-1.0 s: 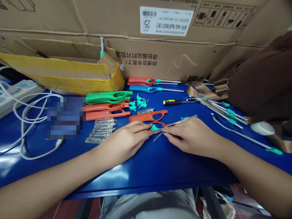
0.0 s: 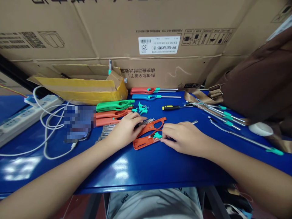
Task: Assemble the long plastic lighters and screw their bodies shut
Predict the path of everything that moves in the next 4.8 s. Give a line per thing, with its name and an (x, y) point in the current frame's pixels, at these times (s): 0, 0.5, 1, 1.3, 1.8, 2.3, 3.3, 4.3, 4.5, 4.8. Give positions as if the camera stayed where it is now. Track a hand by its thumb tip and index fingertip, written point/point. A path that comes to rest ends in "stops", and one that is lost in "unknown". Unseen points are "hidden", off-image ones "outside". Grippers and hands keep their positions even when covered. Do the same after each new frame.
orange lighter body with teal trigger and metal tube: (151, 139) (151, 131) (154, 128) (154, 128) (155, 129) stops
clear lighter gas tank: (147, 122) (145, 117) (148, 128) (148, 130) (149, 131) (150, 131) (150, 132) (151, 136) stops
left hand: (144, 124)/(148, 122) (143, 119)/(145, 118) (146, 127)/(150, 129) (146, 125)/(150, 130) (147, 125)/(144, 140) (148, 126)/(144, 141) (149, 127)/(144, 142) (151, 130)/(145, 146) stops
right hand: (162, 139)/(167, 140) (163, 133)/(168, 135) (166, 129)/(166, 133) (164, 132)/(162, 134) (162, 134)/(161, 136) (163, 135)/(161, 137) (162, 134)/(161, 138) (162, 136)/(159, 140) stops

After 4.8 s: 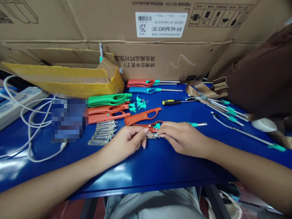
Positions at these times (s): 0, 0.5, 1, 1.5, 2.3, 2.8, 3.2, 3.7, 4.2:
clear lighter gas tank: (151, 135) (153, 131) (153, 131) (154, 132) (153, 135) (146, 131) stops
left hand: (152, 129)/(145, 147) (152, 130)/(144, 144) (154, 131)/(144, 145) (155, 131)/(147, 145) (153, 136)/(155, 140) (145, 132)/(147, 129) (143, 130)/(146, 130) (145, 130)/(145, 130) (141, 128)/(143, 125)
right hand: (164, 134)/(158, 138) (162, 132)/(159, 133) (163, 131)/(158, 133) (164, 132)/(159, 135) (163, 136)/(160, 137) (162, 133)/(154, 127) (162, 145)/(150, 132) (161, 144)/(151, 128) (162, 142)/(150, 130)

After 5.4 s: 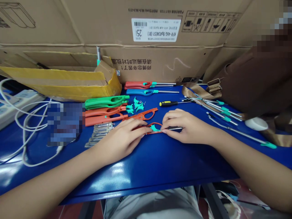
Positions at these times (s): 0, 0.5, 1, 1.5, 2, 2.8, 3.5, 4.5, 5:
orange lighter body with teal trigger and metal tube: (151, 129) (151, 129) (151, 133) (151, 133) (151, 133) (152, 135) (152, 135) (149, 133) (150, 132)
orange lighter cover shell: (143, 116) (143, 116) (145, 119) (145, 118) (148, 118) (151, 131) (150, 132) (149, 130) (149, 129)
left hand: (143, 135)/(153, 132) (144, 134)/(151, 128) (141, 127)/(143, 123) (141, 127)/(147, 121) (138, 125)/(142, 114) (146, 140)/(148, 128) (144, 138)/(144, 131) (139, 137)/(145, 127) (144, 135)/(145, 130)
right hand: (164, 131)/(163, 134) (163, 130)/(157, 129) (163, 125)/(156, 124) (163, 121)/(164, 122) (167, 114)/(165, 112) (160, 137)/(157, 129) (159, 138)/(157, 130) (161, 134)/(155, 127) (160, 131)/(158, 129)

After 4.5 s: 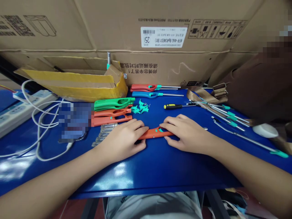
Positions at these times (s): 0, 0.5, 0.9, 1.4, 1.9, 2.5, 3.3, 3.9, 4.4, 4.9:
orange lighter body with teal trigger and metal tube: (154, 134) (155, 133) (157, 128) (154, 133) (155, 140) (154, 140) (148, 124) (153, 130) (150, 129) (150, 128)
orange lighter cover shell: (154, 132) (155, 131) (157, 126) (154, 132) (155, 137) (154, 138) (148, 123) (153, 129) (150, 128) (150, 127)
left hand: (144, 138)/(149, 128) (149, 136)/(150, 132) (143, 131)/(147, 124) (151, 124)/(152, 143) (152, 146)/(158, 136) (152, 145)/(157, 137) (145, 128)/(144, 128) (150, 135)/(144, 139) (151, 133)/(146, 139) (150, 128)/(143, 137)
right hand: (165, 136)/(159, 129) (165, 133)/(162, 131) (170, 128)/(166, 124) (166, 138)/(158, 127) (164, 144)/(159, 134) (164, 142)/(159, 135) (176, 125)/(174, 118) (172, 128)/(175, 131) (172, 128)/(171, 129) (172, 128)/(172, 128)

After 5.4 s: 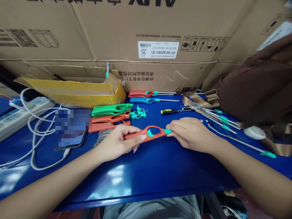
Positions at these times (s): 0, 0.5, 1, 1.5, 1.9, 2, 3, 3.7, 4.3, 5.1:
orange lighter body with teal trigger and metal tube: (147, 134) (153, 140) (151, 138) (158, 139) (159, 141) (159, 142) (165, 141) stops
orange lighter cover shell: (147, 134) (153, 139) (151, 138) hidden hidden hidden hidden hidden hidden hidden
black and yellow screwdriver: (169, 111) (166, 112) (174, 113) (168, 116) (166, 119) (167, 118) (183, 113) (172, 110) (182, 108) (183, 124)
small silver screw: hidden hidden hidden hidden hidden hidden (152, 131) hidden hidden (155, 154)
left hand: (149, 137)/(143, 146) (148, 145)/(152, 136) (140, 143)/(141, 136) (142, 148)/(150, 139) (146, 150)/(153, 140) (146, 151)/(154, 140) (150, 147)/(146, 143) (152, 158)/(157, 156) (152, 158)/(155, 158) (152, 160)/(155, 142)
right hand: (168, 134)/(166, 131) (169, 119)/(163, 110) (171, 118)/(171, 112) (167, 120)/(161, 111) (165, 123)/(157, 114) (165, 122)/(158, 113) (188, 102)/(183, 110) (169, 114)/(167, 107) (183, 104)/(181, 105) (187, 108)/(183, 118)

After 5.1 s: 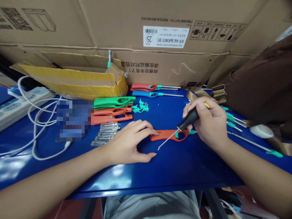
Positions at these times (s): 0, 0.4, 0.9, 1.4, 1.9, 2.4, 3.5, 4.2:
black and yellow screwdriver: (191, 118) (187, 113) (186, 113) (190, 121) (199, 116) (190, 118) (196, 116) (189, 118)
small silver screw: (158, 148) (154, 141) (155, 140) (152, 140) (154, 138) (156, 141) hidden hidden
left hand: (154, 154)/(158, 137) (156, 144)/(158, 140) (155, 142)/(156, 141) (151, 140)/(152, 142) (155, 143)/(158, 129) (158, 149)/(162, 136) (158, 142)/(160, 138) (157, 147)/(161, 135)
right hand: (197, 101)/(190, 112) (184, 105)/(187, 106) (183, 104)/(186, 106) (183, 119)/(186, 114) (185, 123)/(197, 103) (181, 124)/(183, 109) (191, 119)/(192, 107) (181, 122)/(183, 110)

